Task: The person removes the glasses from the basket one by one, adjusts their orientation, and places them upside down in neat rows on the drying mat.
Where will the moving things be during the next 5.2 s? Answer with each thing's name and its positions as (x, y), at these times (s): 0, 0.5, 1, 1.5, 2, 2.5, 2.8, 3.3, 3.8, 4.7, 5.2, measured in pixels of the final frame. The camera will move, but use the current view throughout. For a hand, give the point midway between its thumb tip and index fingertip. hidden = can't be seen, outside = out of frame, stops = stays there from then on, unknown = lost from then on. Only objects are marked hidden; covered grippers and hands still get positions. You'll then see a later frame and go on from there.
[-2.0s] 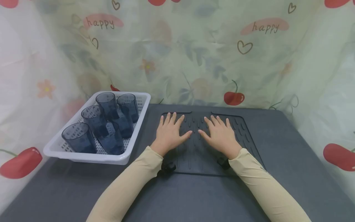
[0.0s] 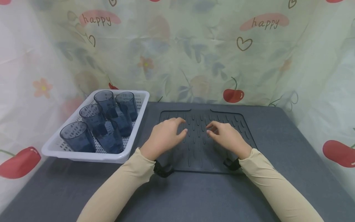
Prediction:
blue translucent glass: (79, 138) (79, 138) (79, 138) (79, 138) (79, 138) (79, 138) (79, 138) (79, 138) (79, 138) (89, 137) (87, 138)
left hand: (186, 126) (166, 116) (128, 108) (101, 110) (83, 113) (81, 119) (83, 121) (83, 123) (83, 125) (85, 129) (85, 130)

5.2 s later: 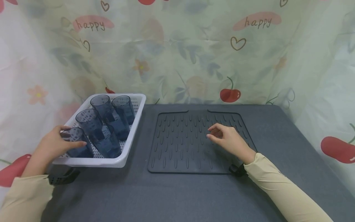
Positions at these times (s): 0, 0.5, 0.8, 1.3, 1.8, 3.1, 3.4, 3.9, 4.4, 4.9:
blue translucent glass: (78, 144) (76, 142) (71, 139) (65, 133) (60, 122) (114, 114) (133, 117) (154, 119) (167, 120) (175, 122)
left hand: (81, 135) (78, 131) (71, 126) (63, 119) (58, 111) (112, 108) (127, 110) (144, 113) (156, 114) (163, 116)
right hand: (206, 133) (206, 132) (206, 132) (206, 129) (206, 126) (205, 124) (204, 124) (202, 124) (201, 124) (199, 126)

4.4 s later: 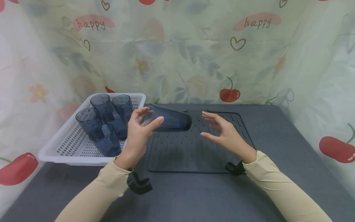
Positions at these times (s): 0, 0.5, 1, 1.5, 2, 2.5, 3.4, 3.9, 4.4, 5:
blue translucent glass: (168, 119) (175, 121) (179, 123) (183, 125) (186, 125) (187, 126) (191, 131) (193, 132) (196, 133) (200, 133)
left hand: (156, 114) (163, 115) (168, 117) (171, 118) (174, 119) (174, 119) (177, 126) (181, 133) (187, 141) (183, 142)
right hand: (201, 124) (198, 125) (196, 126) (194, 127) (193, 127) (192, 128) (196, 132) (201, 128) (201, 122) (202, 121)

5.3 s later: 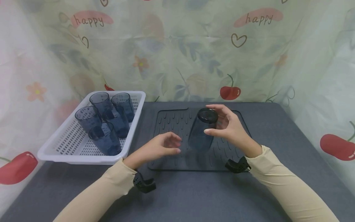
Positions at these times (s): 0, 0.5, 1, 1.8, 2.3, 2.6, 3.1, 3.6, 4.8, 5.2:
blue translucent glass: (203, 130) (208, 122) (218, 105) (227, 97) (228, 105) (228, 108) (229, 111) (231, 111) stops
right hand: (205, 119) (211, 111) (221, 94) (227, 87) (227, 95) (227, 97) (228, 99) (230, 100) (233, 101) (234, 102)

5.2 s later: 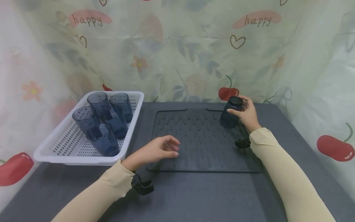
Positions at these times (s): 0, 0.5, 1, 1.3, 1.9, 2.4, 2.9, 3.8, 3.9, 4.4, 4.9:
left hand: (179, 148) (179, 146) (171, 131) (155, 118) (117, 107) (99, 112) (95, 118) (101, 123) (102, 124) (105, 125) (108, 128)

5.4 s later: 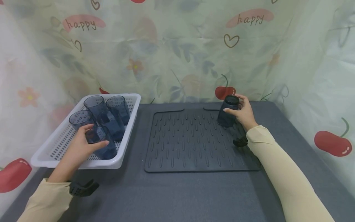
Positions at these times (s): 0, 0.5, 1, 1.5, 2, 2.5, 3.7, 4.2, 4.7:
blue translucent glass: (101, 143) (101, 143) (101, 143) (101, 143) (101, 143) (102, 143) (95, 137) (92, 126) (95, 118)
left hand: (104, 131) (104, 132) (104, 133) (105, 133) (105, 133) (106, 133) (97, 123) (90, 118) (90, 113)
right hand: (228, 102) (228, 102) (228, 102) (228, 102) (229, 102) (228, 101) (233, 98) (234, 95) (237, 92)

